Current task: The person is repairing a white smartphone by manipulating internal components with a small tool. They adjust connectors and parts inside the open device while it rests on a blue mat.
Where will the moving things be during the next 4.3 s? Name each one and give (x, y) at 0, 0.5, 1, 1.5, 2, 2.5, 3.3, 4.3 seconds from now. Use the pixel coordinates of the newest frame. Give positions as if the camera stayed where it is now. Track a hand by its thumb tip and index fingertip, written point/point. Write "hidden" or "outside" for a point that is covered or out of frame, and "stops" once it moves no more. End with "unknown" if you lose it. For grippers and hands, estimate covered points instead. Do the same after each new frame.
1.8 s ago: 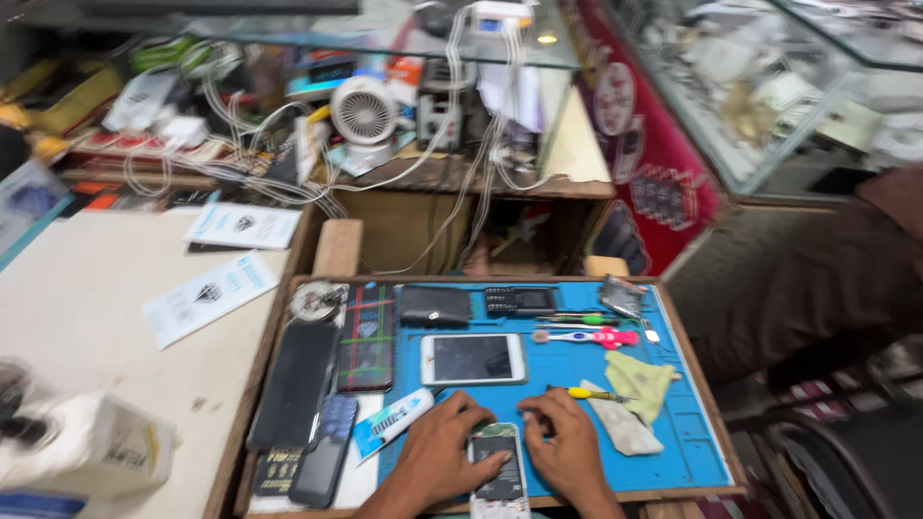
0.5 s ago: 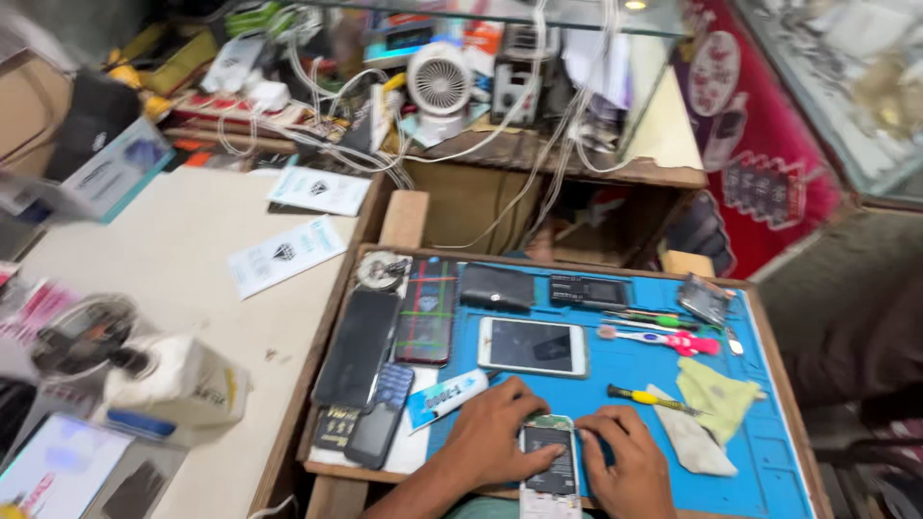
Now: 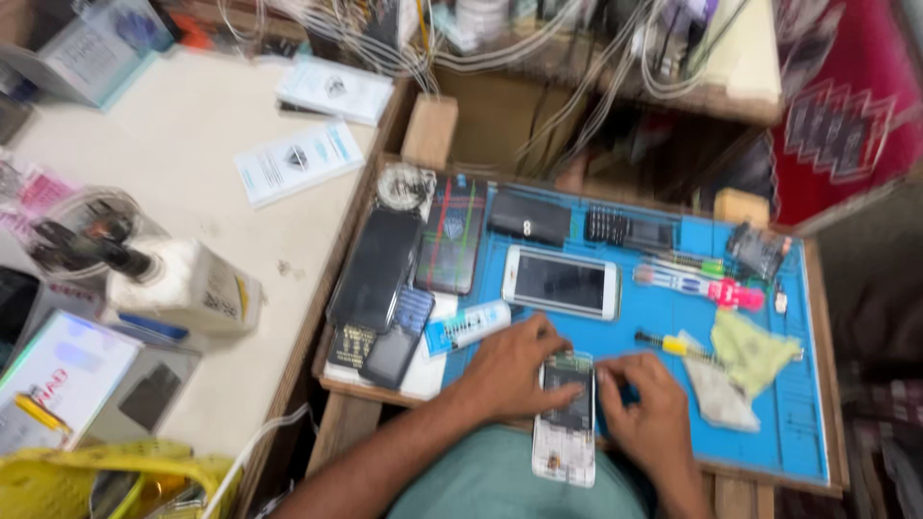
small thin metal pry tool: hidden (579, 363) (573, 362) (572, 363) (570, 363) (570, 363) (608, 348) hidden
right hand: (604, 377)/(605, 366) (587, 372)/(584, 360) (585, 374)/(579, 360) (584, 374)/(579, 360) (584, 376)/(579, 360) (586, 375)/(578, 362) (618, 357)/(619, 345) (584, 359)/(579, 345)

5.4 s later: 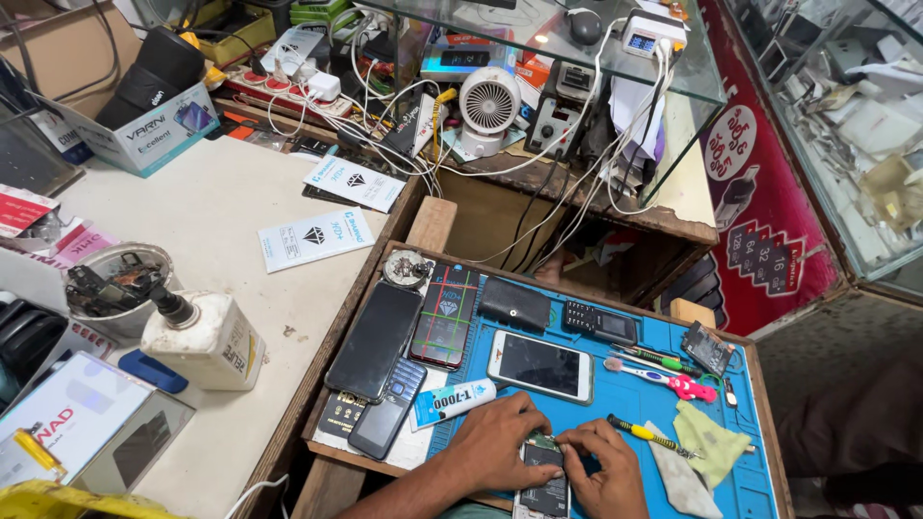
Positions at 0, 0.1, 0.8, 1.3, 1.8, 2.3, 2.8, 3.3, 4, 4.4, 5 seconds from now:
opened white smartphone with exposed battery: (544, 487) (544, 485) (543, 486) (540, 460) (541, 458) (543, 451) (548, 456) (550, 459) (554, 496) (555, 486) (553, 481)
left hand: (552, 477)/(543, 435) (553, 478)/(544, 435) (552, 474)/(544, 432) (548, 476)/(540, 436) (549, 476)/(539, 437) (536, 444)/(542, 432) (558, 471)/(548, 433) (557, 471)/(547, 433) (567, 472)/(560, 427) (564, 472)/(556, 427) (565, 463)/(552, 422)
right hand: (565, 448)/(563, 436) (565, 448)/(563, 437) (566, 447)/(563, 435) (562, 450)/(558, 437) (563, 453)/(559, 439) (559, 448)/(553, 436) (561, 452)/(560, 437) (575, 442)/(573, 432) (583, 443)/(585, 432) (585, 444)/(582, 429) (574, 438)/(572, 425)

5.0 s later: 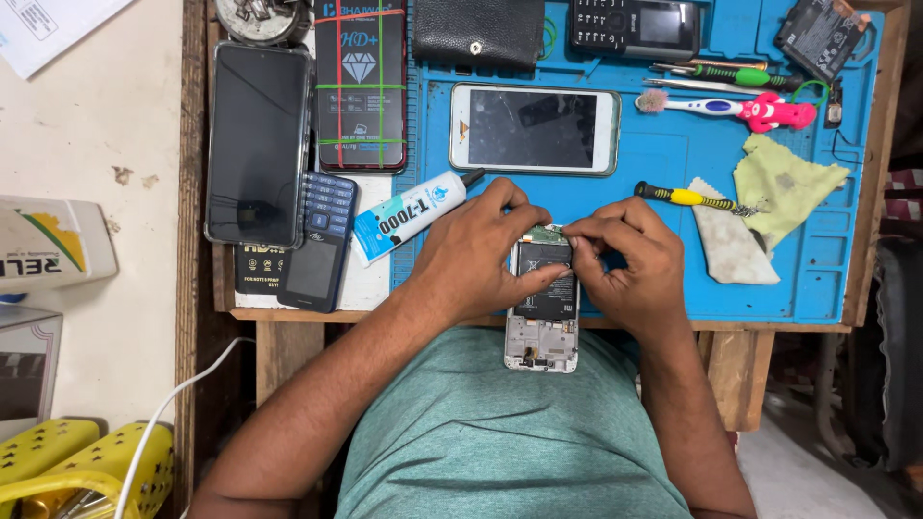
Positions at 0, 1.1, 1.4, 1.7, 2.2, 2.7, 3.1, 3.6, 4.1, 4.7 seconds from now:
opened white smartphone with exposed battery: (544, 300) (549, 297) (532, 297) (544, 302) (551, 299) (552, 299) (552, 301) (559, 306) (551, 309) (559, 311)
left hand: (560, 276)/(543, 221) (566, 274)/(547, 220) (549, 272)/(540, 218) (562, 277)/(551, 227) (569, 277)/(552, 222) (568, 277)/(555, 222) (568, 281)/(555, 224) (575, 284)/(557, 229) (566, 287)/(550, 232) (572, 295)/(555, 236)
right hand: (574, 238)/(572, 224) (584, 238)/(576, 225) (568, 240)/(562, 226) (582, 242)/(577, 231) (591, 239)/(583, 229) (587, 239)/(579, 227) (585, 244)/(578, 229) stops

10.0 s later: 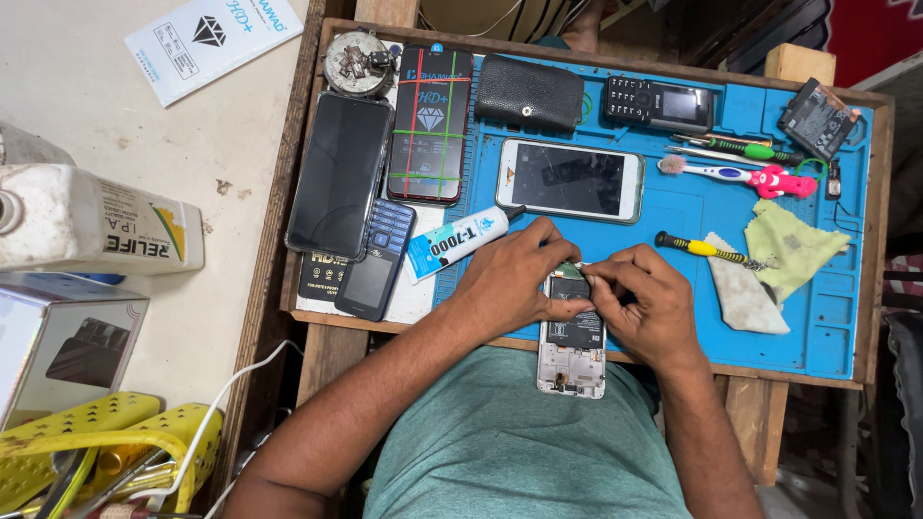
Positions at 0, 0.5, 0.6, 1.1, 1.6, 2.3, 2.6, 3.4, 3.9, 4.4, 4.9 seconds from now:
small thin metal pry tool: (581, 267) (582, 266) (582, 265) (582, 267) (583, 267) (583, 267) (580, 266) (581, 268) (583, 270) (607, 256) (605, 255)
right hand: (592, 279)/(589, 266) (591, 277)/(593, 264) (593, 275)/(593, 262) (594, 279)/(592, 266) (594, 278)/(594, 265) (591, 279)/(592, 268) (591, 279)/(590, 266) (591, 279)/(592, 268) (595, 280)/(593, 267) (621, 262)/(620, 250) (616, 260)/(615, 248)

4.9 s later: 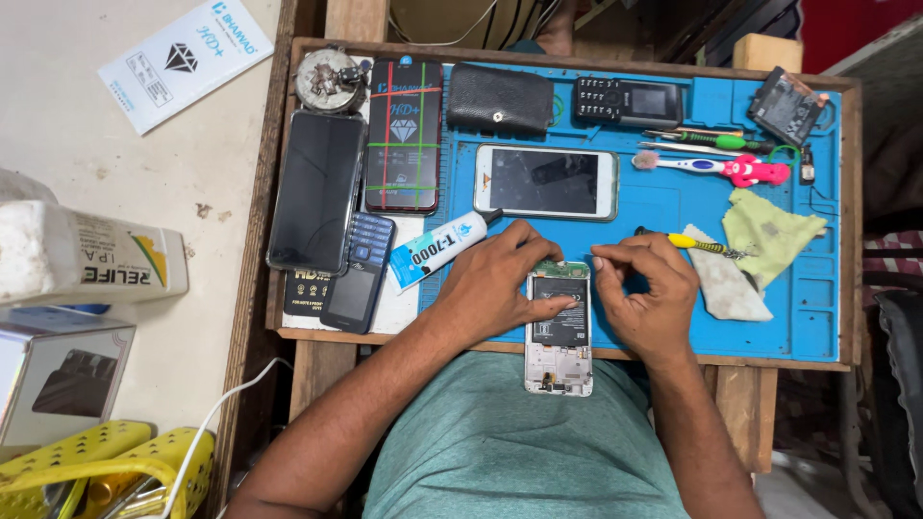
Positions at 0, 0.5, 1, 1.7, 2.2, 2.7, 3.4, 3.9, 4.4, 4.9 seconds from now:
opened white smartphone with exposed battery: (558, 329) (562, 327) (553, 325) (606, 249) (626, 267) (567, 217) (568, 225) (573, 227) (578, 230) (579, 232)
small thin metal pry tool: (588, 255) hidden hidden hidden hidden (619, 269) (579, 292) (563, 293) stops
left hand: (570, 312)/(556, 261) (572, 303)/(562, 245) (557, 282)/(548, 269) (543, 254)/(552, 236) (579, 332)/(586, 260) (549, 288)/(538, 238) (538, 291)/(539, 236) stops
right hand: (600, 259)/(597, 247) (605, 258)/(608, 244) (621, 264)/(625, 251) (696, 247)/(698, 237) (696, 200)/(698, 193) (631, 271)/(634, 260) (587, 301)/(589, 281) (574, 300)/(576, 289) (571, 300)/(575, 289) (566, 301)/(572, 290)

